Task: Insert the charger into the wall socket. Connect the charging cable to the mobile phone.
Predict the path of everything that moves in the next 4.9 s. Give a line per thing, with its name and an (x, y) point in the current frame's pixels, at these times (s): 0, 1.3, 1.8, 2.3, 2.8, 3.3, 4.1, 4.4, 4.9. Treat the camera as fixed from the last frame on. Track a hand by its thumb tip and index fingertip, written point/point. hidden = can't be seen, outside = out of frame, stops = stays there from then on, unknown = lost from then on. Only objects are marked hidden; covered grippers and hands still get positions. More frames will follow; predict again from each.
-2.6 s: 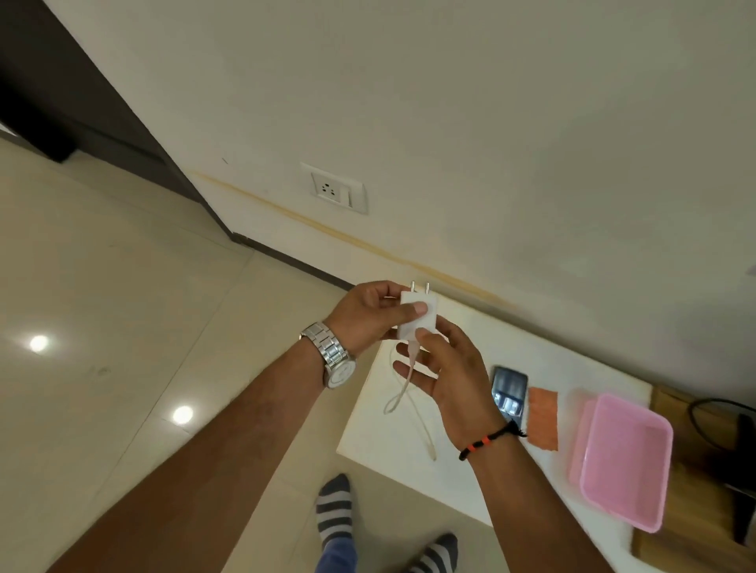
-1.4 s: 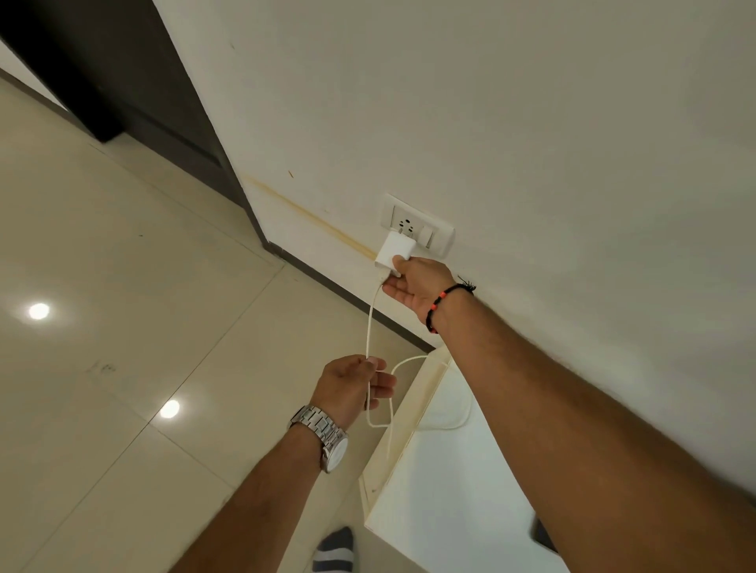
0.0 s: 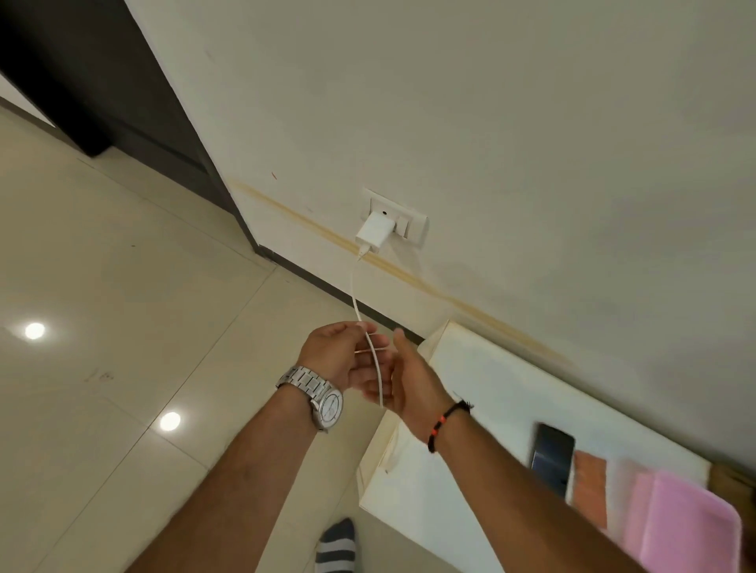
white charging cable: (374, 360) (421, 450) (378, 404) (352, 395) (357, 403) (373, 398) (379, 388) stops
black smartphone: (552, 458) (552, 458) (552, 458) (552, 458) (568, 461) (580, 454) (605, 438) (626, 439) (640, 450)
left hand: (362, 330)/(376, 334) (397, 339)/(349, 321) (593, 497)/(601, 544) (542, 472)/(521, 452) (559, 464)/(543, 460) (584, 440)/(563, 443) (599, 420)/(585, 416) (621, 420)/(606, 412) (632, 432)/(616, 423)
right hand: (393, 334)/(354, 361) outside (663, 477)/(635, 488) (615, 492)/(589, 481) (642, 505)/(619, 499) (662, 534)/(653, 520) (649, 515)/(642, 525) (658, 520)/(646, 528) (663, 528)/(650, 529)

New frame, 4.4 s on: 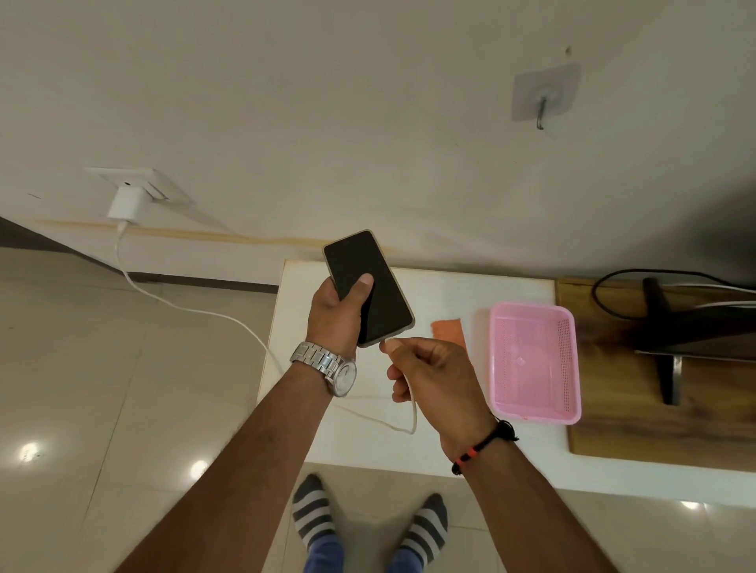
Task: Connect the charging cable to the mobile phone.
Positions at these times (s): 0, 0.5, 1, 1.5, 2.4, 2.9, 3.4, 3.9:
white charging cable: (265, 346) (265, 345) (223, 360) stops
black smartphone: (370, 288) (382, 292) (372, 304) (330, 329) (311, 329) (310, 328) stops
left hand: (367, 274)/(364, 274) (378, 280)/(374, 279) (368, 297)/(374, 292) (313, 327)/(326, 330) (304, 327)/(307, 325) (305, 325)/(306, 325) (306, 320)/(306, 322) (311, 323)/(295, 319)
right hand: (389, 342)/(382, 353) (401, 347)/(393, 353) (391, 363)/(391, 352) (360, 348)/(352, 333) (334, 344)/(341, 337) (334, 340)/(341, 333) (341, 337)/(345, 328) (322, 364)/(331, 369)

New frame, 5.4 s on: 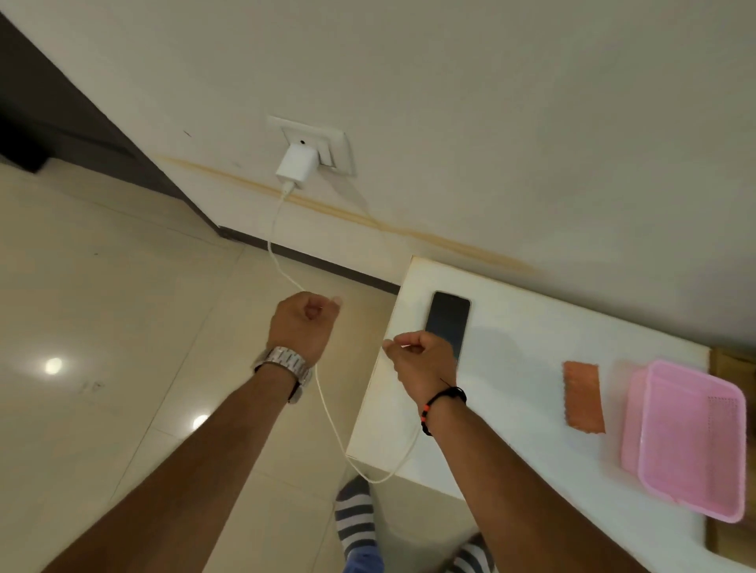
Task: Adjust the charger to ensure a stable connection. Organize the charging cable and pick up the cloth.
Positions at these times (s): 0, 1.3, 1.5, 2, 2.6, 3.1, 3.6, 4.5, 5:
white charging cable: (319, 385) (265, 312) (255, 307) (263, 321) (263, 321) (263, 321) (263, 321) (263, 321) (345, 375)
left hand: (338, 298)/(332, 310) (285, 154)/(290, 181) (286, 153)/(289, 177) (278, 144)/(285, 176) (217, 122)/(275, 164) (216, 135)/(262, 165) (306, 246)/(322, 266) (397, 421)/(395, 438) (422, 441)/(413, 439)
right hand: (385, 342)/(394, 342) (287, 203)/(279, 204) (286, 201)/(280, 200) (303, 212)/(306, 219) (323, 177)/(310, 160) (328, 192)/(326, 169) (415, 298)/(403, 285) (461, 446)/(453, 442) (426, 426)/(424, 425)

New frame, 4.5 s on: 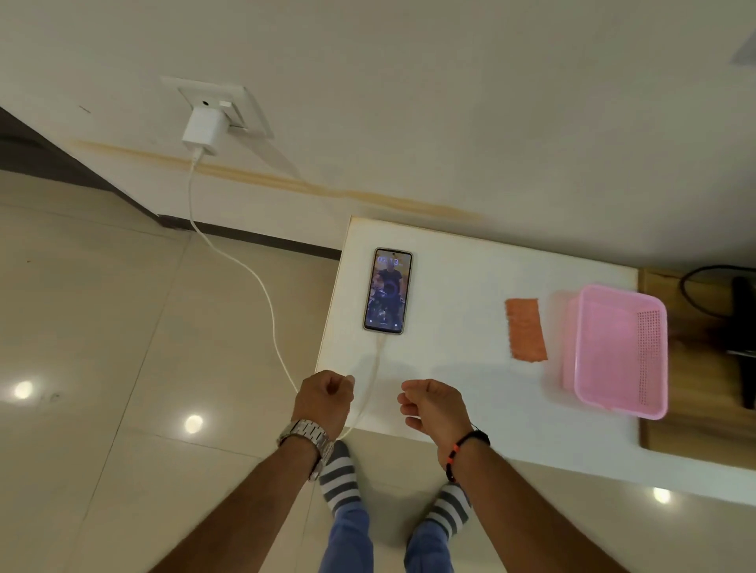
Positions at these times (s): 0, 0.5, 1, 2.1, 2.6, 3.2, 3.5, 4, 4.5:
white charging cable: (273, 319) (277, 335) (280, 342) (289, 342) (309, 284) stops
orange cloth: (526, 330) (526, 330) (526, 330) (526, 330) (526, 330) (522, 329) (519, 329) (510, 331) (524, 335)
left hand: (348, 379)/(348, 395) (378, 395)/(370, 395) (373, 428)/(371, 451) (365, 437)/(366, 441) (369, 435)/(354, 432) (515, 312)/(508, 301) (521, 311)/(515, 293) (515, 315)/(516, 313) (536, 318)/(548, 310)
right hand: (411, 393)/(404, 390) (379, 380)/(378, 381) (372, 372)/(375, 372) (375, 371)/(376, 373) (390, 378)/(399, 374) (533, 356)/(534, 346) (533, 355)/(539, 353) (532, 347)/(529, 355) (552, 362)/(549, 356)

